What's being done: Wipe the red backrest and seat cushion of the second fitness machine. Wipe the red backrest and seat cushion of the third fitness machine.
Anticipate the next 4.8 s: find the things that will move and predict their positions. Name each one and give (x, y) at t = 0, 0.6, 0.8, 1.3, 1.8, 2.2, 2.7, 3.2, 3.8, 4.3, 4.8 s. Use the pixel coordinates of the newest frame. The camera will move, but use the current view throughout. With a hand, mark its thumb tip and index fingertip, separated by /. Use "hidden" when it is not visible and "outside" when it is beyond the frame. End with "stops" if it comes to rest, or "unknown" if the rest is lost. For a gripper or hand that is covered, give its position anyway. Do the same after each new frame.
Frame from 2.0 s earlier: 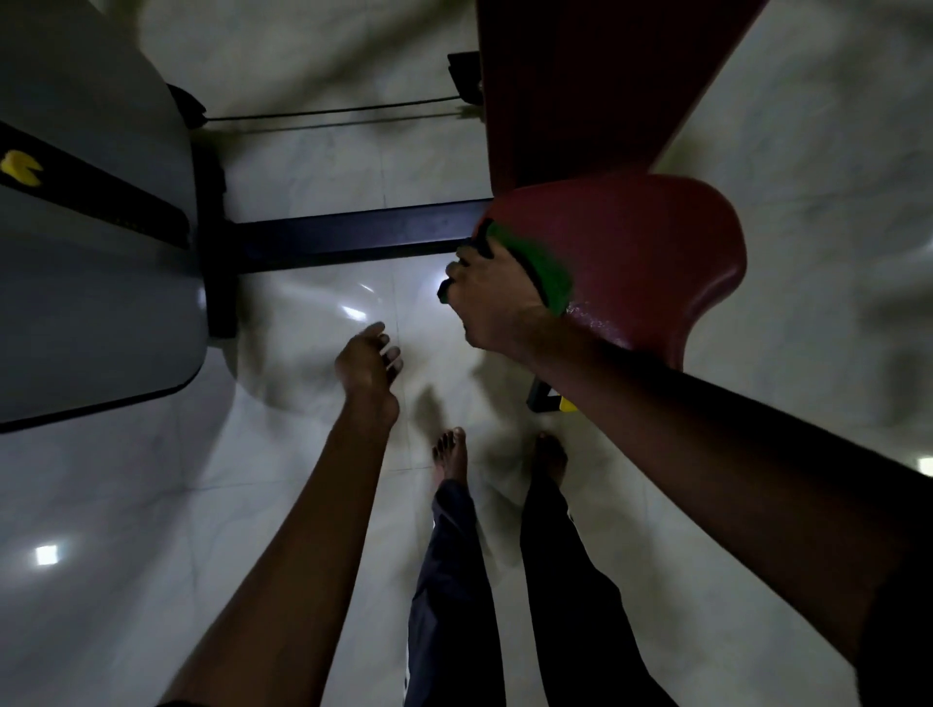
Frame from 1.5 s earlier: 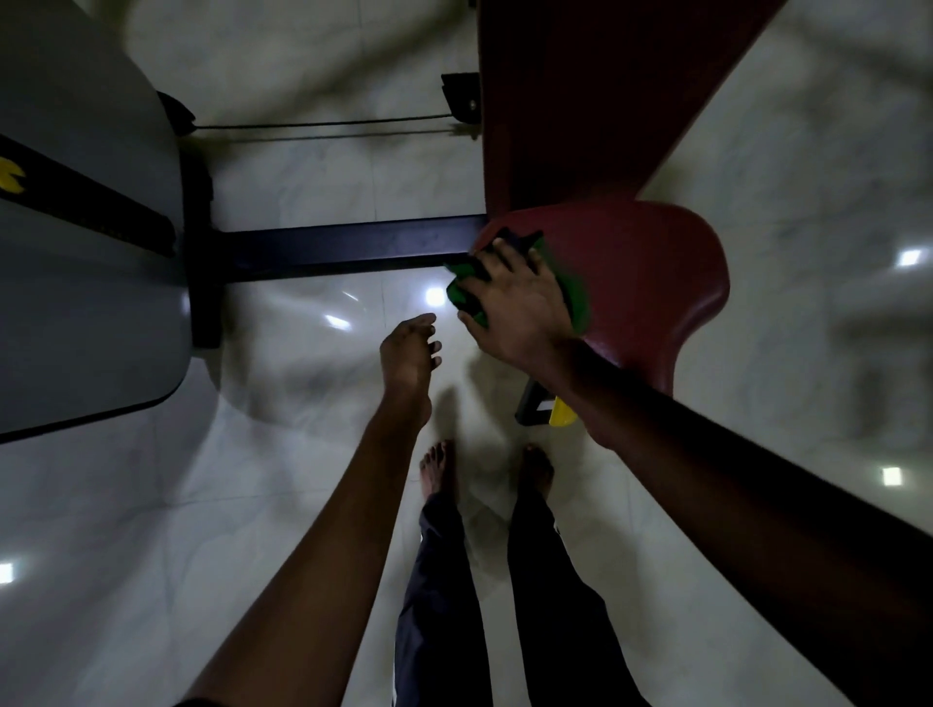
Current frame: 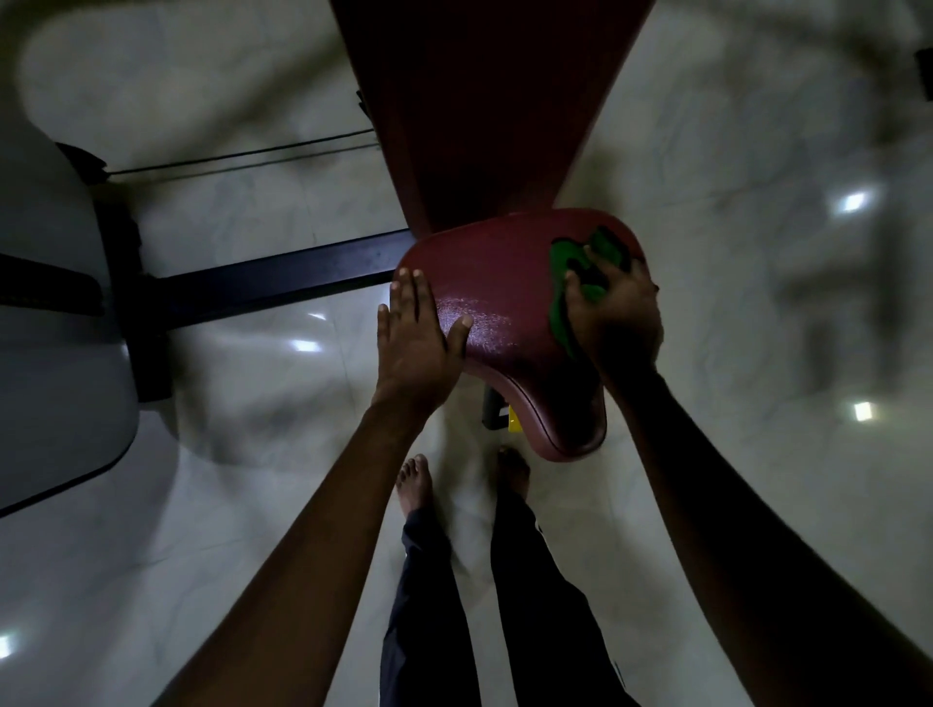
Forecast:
green and black cleaning cloth: (586, 280) (605, 360) (607, 366) (571, 432) (559, 427) (628, 400) outside hidden hidden hidden hidden
left hand: (469, 315)/(413, 272) (488, 319)/(409, 265) (489, 319)/(409, 266) (478, 358)/(413, 305) (483, 369)/(419, 311) (483, 369)/(434, 316) unknown
right hand: (569, 275)/(589, 251) (604, 339)/(635, 321) (602, 353)/(628, 334) (554, 465)/(551, 429) (542, 455)/(543, 422) (608, 362)/(598, 335) unknown

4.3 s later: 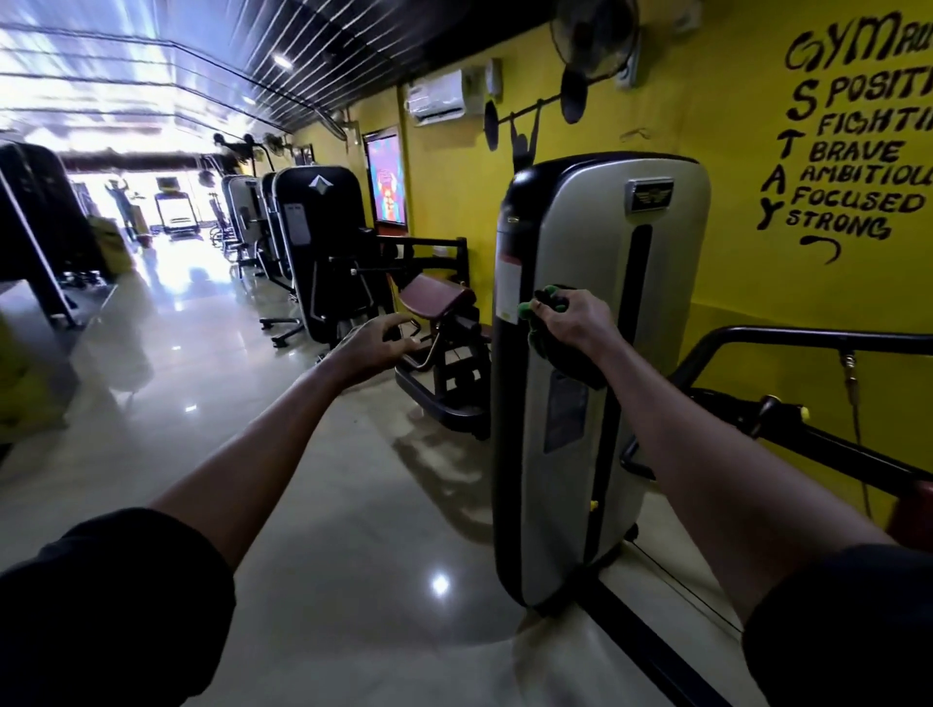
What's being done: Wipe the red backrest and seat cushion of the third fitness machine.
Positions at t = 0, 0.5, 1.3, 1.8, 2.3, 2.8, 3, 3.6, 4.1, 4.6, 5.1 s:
green and black cleaning cloth: (558, 337) (478, 284) (426, 247) (428, 230) (425, 226) (438, 228) (442, 234) (454, 266) (455, 285) (436, 287) (433, 282)
left hand: (418, 344)/(409, 322) (378, 297)/(370, 282) (350, 250)/(351, 238) (365, 230)/(365, 222) (377, 225)/(378, 218) (397, 227)/(399, 222) (404, 231)/(406, 227) (425, 260)/(431, 258) (425, 276)/(432, 278) stops
right hand: (528, 300)/(542, 300) (455, 259)/(471, 258) (410, 227)/(424, 233) (414, 212)/(426, 215) (415, 213)/(426, 216) (429, 216)/(438, 218) (434, 223)/(443, 227) (450, 260)/(458, 264) (452, 280)/(459, 284) (433, 284)/(440, 287) (432, 278)/(437, 280)

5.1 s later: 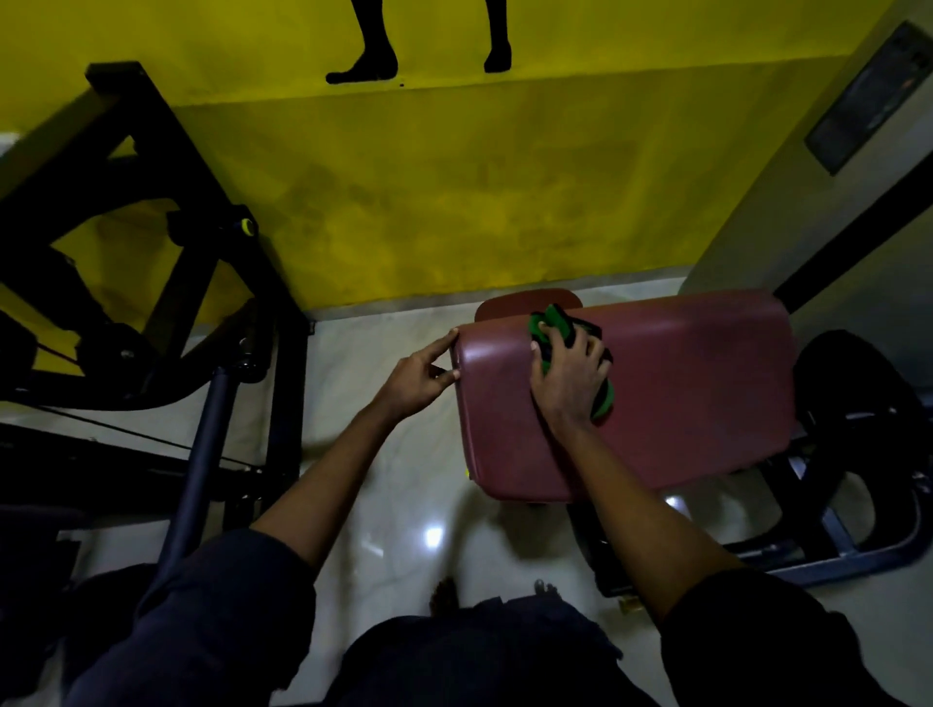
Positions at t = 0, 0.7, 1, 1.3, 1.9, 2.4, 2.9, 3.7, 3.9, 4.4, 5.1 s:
green and black cleaning cloth: (570, 357) (511, 393) (492, 400) (496, 428) (498, 444) (498, 457) (476, 366) (518, 401) (507, 422) (542, 464) (528, 443)
left hand: (459, 372)/(457, 329) (432, 341)/(452, 337) (427, 337)/(450, 334) (430, 329)/(448, 331) (456, 351)/(451, 336) (451, 335)/(452, 333) (402, 315)/(422, 333) (465, 348)/(470, 333) (473, 349)/(478, 328) (493, 375)/(503, 333) (475, 369)/(478, 325)
right hand: (541, 347)/(554, 334) (482, 411)/(476, 386) (460, 409)/(458, 391) (465, 451)/(464, 425) (468, 470)/(470, 438) (466, 472)/(465, 447) (445, 367)/(455, 351) (483, 396)/(509, 369) (477, 428)/(495, 396) (515, 455)/(543, 438) (498, 436)/(516, 411)

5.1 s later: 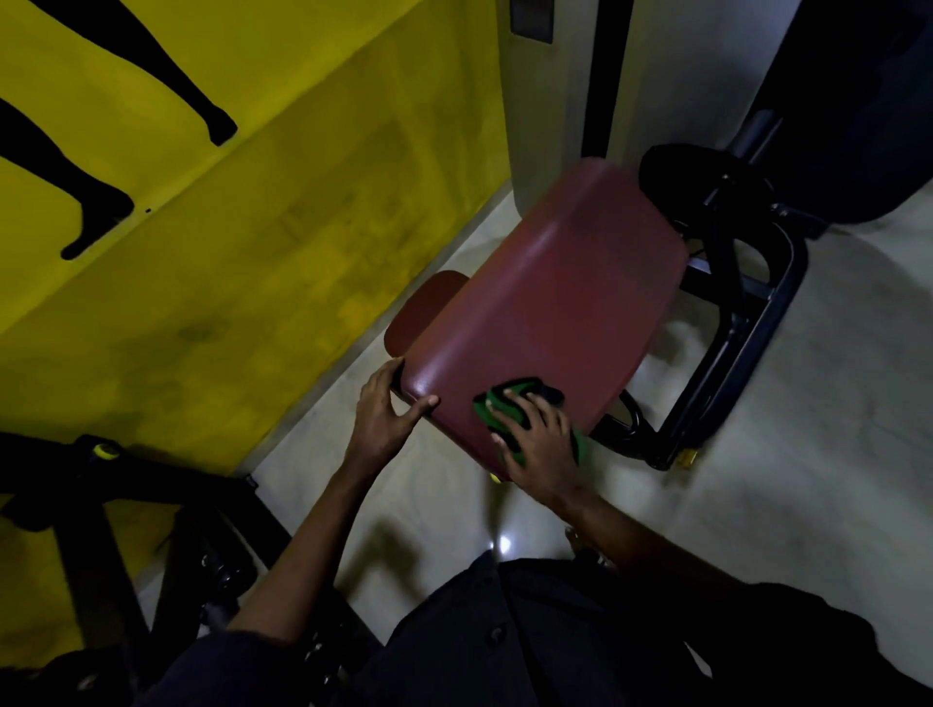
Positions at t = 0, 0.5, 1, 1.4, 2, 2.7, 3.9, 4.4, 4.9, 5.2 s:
green and black cleaning cloth: (525, 415) (501, 373) (486, 346) (503, 331) (570, 356) (567, 381) (507, 295) (556, 332) (596, 350) (630, 339)
left hand: (435, 396)/(405, 359) (423, 396)/(390, 363) (411, 390)/(393, 366) (419, 381)/(396, 362) (473, 381)/(413, 349) (476, 379)/(415, 348) (463, 380)/(410, 351) (489, 344)/(440, 317) (512, 336)/(458, 300) (529, 343)/(483, 295)
right hand: (499, 431)/(494, 399) (470, 390)/(466, 353) (449, 361)/(448, 334) (473, 342)/(477, 311) (540, 362)/(554, 335) (538, 385)/(545, 356) (485, 319)/(473, 294) (540, 345)/(540, 312) (574, 351)/(589, 325) (611, 338)/(639, 326)

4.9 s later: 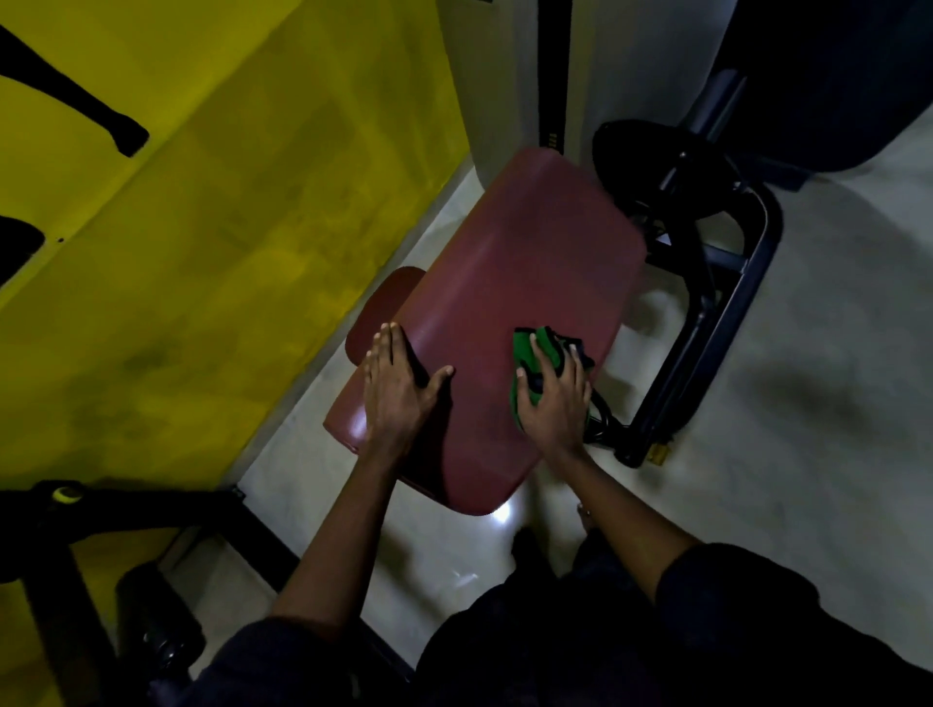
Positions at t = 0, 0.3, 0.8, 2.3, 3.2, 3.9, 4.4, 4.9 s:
green and black cleaning cloth: (547, 367) (585, 349) (542, 450) (574, 316) (481, 281) (552, 252) (598, 260) (628, 270)
left hand: (452, 365)/(391, 327) (471, 369)/(418, 319) (485, 372)/(433, 315) (470, 342)/(423, 299) (451, 344)/(405, 305) (474, 323)/(414, 293) (505, 298)/(451, 263) (522, 247)/(468, 233)
right hand: (523, 371)/(538, 339) (564, 350)/(594, 332) (535, 435)/(567, 423) (546, 321)/(550, 296) (456, 299)/(442, 276) (522, 274)/(530, 240) (579, 267)/(589, 239) (620, 259)/(634, 246)

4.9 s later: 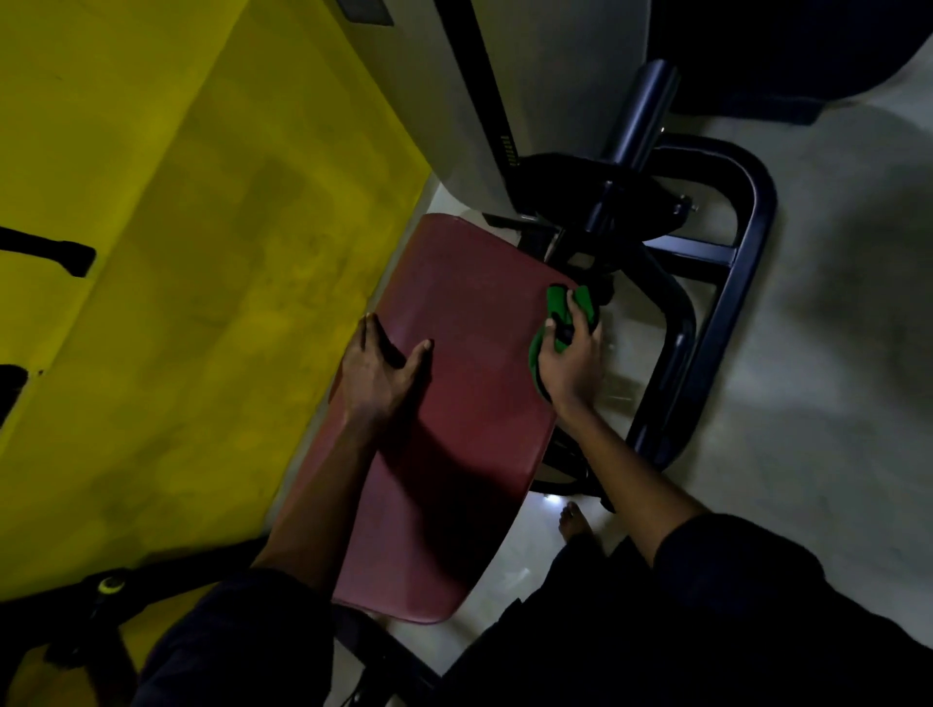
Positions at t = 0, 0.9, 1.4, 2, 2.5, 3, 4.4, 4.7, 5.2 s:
green and black cleaning cloth: (564, 329) (458, 250) (523, 255) (571, 304) (509, 269) (439, 252) (386, 312) (348, 415) (298, 502)
left hand: (429, 341)/(378, 327) (425, 331)/(370, 313) (425, 331)/(372, 312) (425, 333)/(373, 314) (423, 333)/(370, 315) (381, 360)/(331, 337) (277, 520)/(283, 501) (270, 545)/(276, 533) (293, 568)/(314, 565)
right hand: (551, 321)/(568, 299) (434, 272)/(418, 249) (494, 248)/(506, 235) (554, 291)/(573, 280) (484, 280)/(480, 255) (407, 277)/(408, 259) (352, 321)/(375, 303) (312, 438)/(323, 411) (264, 531)/(268, 503)

